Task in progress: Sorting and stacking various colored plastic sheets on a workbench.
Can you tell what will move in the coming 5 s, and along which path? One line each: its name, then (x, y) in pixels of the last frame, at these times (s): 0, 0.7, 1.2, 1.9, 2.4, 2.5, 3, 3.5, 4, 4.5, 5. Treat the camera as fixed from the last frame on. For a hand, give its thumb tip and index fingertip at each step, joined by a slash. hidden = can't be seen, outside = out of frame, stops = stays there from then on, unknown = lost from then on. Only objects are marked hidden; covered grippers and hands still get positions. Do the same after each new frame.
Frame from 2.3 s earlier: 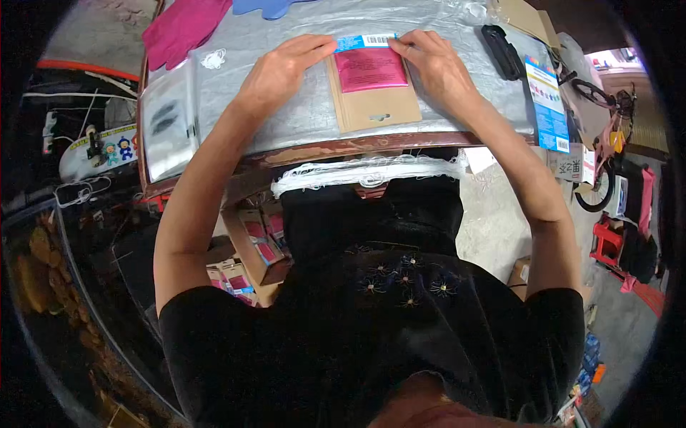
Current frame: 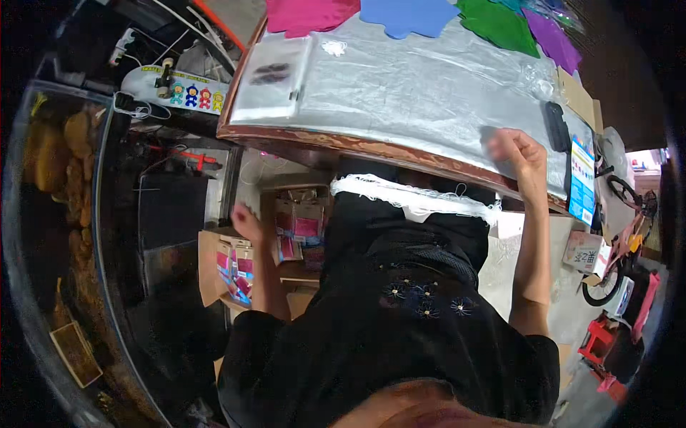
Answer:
long bundle of white strings: (416, 199) (416, 199) (421, 199) (424, 201) (416, 216) (416, 216) (416, 216) (427, 216) stops
left hand: (242, 203)/(243, 203) (373, 78)/(381, 66) (407, 189)/(410, 184) (451, 220)/(440, 229) (450, 213)/(451, 215) (446, 186)/(454, 183) (549, 230)/(568, 178) (473, 171)/(483, 169) (444, 208)/(441, 203) (432, 191)/(431, 189) (419, 209)/(423, 203)
right hand: (503, 135)/(494, 133) (517, 143)/(512, 138) (493, 224)/(497, 211) (561, 83)/(560, 81) (552, 94)/(554, 95) (550, 93)/(549, 90) (501, 213)/(491, 159) (498, 224)/(501, 208) (495, 236)/(499, 225) (492, 229)/(497, 218) (492, 230)/(497, 221)

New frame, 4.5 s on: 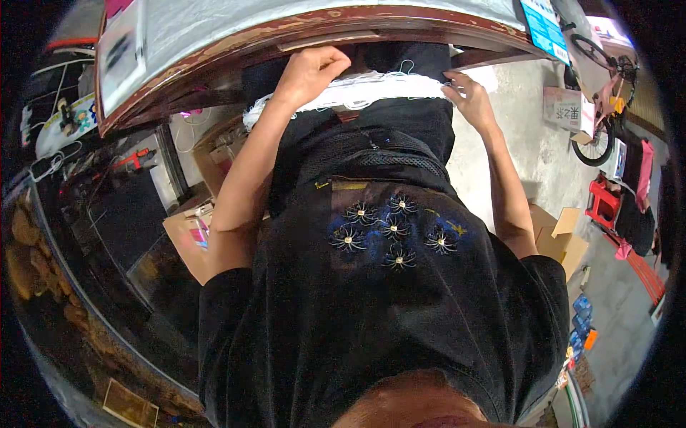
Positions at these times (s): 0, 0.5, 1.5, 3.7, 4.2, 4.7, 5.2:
white string piece: hidden hidden (394, 59) hidden hidden outside outside
left hand: (347, 64)/(347, 63) (343, 90)/(346, 82) (365, 49)/(372, 45) (554, 58)/(543, 25) unknown
right hand: (445, 88)/(447, 75) (446, 89)/(450, 78) (464, 52)/(449, 33) unknown

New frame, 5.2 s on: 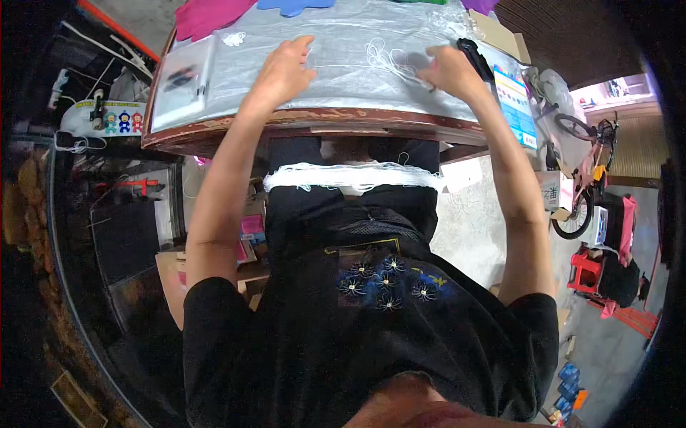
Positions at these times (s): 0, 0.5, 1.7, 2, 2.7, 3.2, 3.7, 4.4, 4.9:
white string piece: (388, 61) (373, 65) (384, 60) (367, 47) (344, 89) (344, 85) hidden hidden hidden
left hand: (314, 68)/(312, 37) (359, 62)/(361, 35) (369, 209)/(391, 123) (289, 50)/(317, 41) (307, 39)/(352, 37) (318, 35)/(368, 33) (272, 41)/(342, 11) (310, 27)/(304, 5) (253, 18)/outside
right hand: (417, 68)/(424, 55) (369, 65)/(373, 54) (389, 65)/(387, 55) (376, 58)/(371, 43) (345, 90)/(340, 78) (365, 72)/(352, 47) (303, 88)/(300, 33) (414, 69)/(411, 23) (463, 163)/(455, 160)

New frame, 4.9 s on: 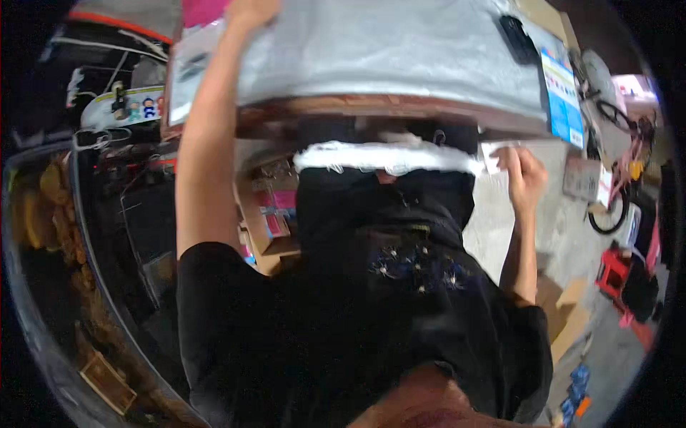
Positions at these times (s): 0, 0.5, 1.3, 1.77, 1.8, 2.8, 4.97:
white string piece: hidden hidden hidden (419, 137) (416, 137) (480, 157) hidden
long bundle of white strings: (388, 159) (402, 157) (406, 154) (399, 155) stops
left hand: outside (403, 145)/(404, 143) (419, 134)/(411, 139) (409, 125)/(405, 131) (409, 126)/(405, 130) (458, 91)/(475, 115) (395, 6)/(396, 6)
right hand: (506, 156)/(498, 151) (480, 173)/(482, 160) (491, 184)/(495, 174) (436, 144)/(435, 130) (433, 143)/(431, 130) outside unknown

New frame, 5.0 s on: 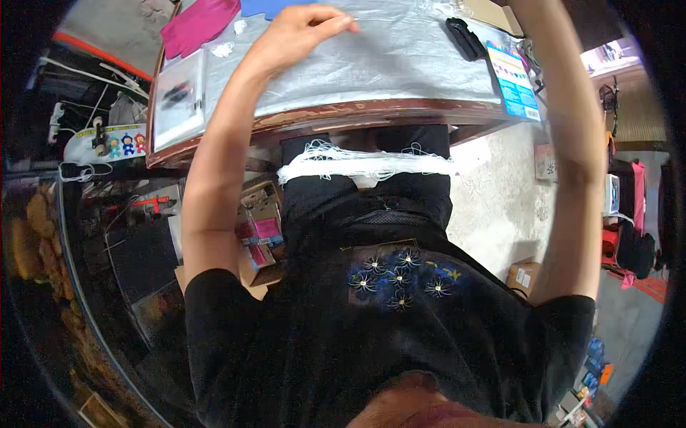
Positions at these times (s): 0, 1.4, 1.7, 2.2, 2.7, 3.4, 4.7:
white string piece: hidden (347, 57) (356, 68) (350, 81) hidden hidden hidden
left hand: (350, 25)/(351, 25) (307, 34)/(372, 39) (336, 22)/(394, 32) (328, 26)/(395, 38) (362, 37)/(381, 19) (298, 18)/(338, 4) (228, 46)/(218, 43)
right hand: outside (363, 67)/(358, 53) (357, 82)/(353, 66) (359, 78)/(352, 71) (348, 21)/outside (312, 90)/(300, 13) (416, 65)/(410, 55)

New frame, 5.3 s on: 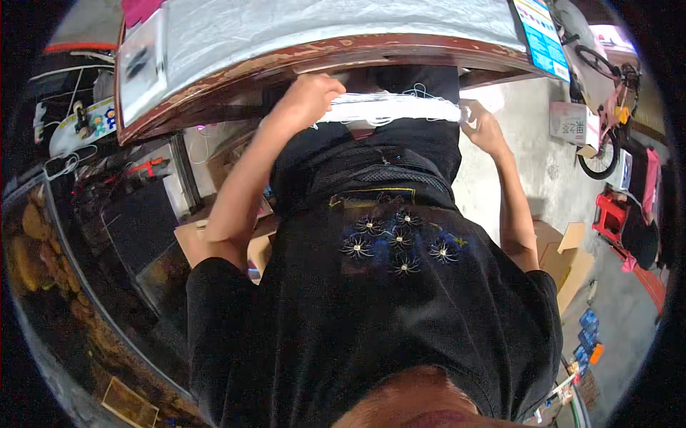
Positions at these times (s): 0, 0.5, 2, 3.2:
white string piece: hidden hidden (368, 84) (434, 60)
left hand: (338, 94)/(344, 92) (357, 91)/(356, 89) (360, 88)/(360, 85) (396, 2)/(406, 0)
right hand: (464, 116)/(463, 105) (470, 116)/(470, 105) (377, 87)/(378, 84) unknown

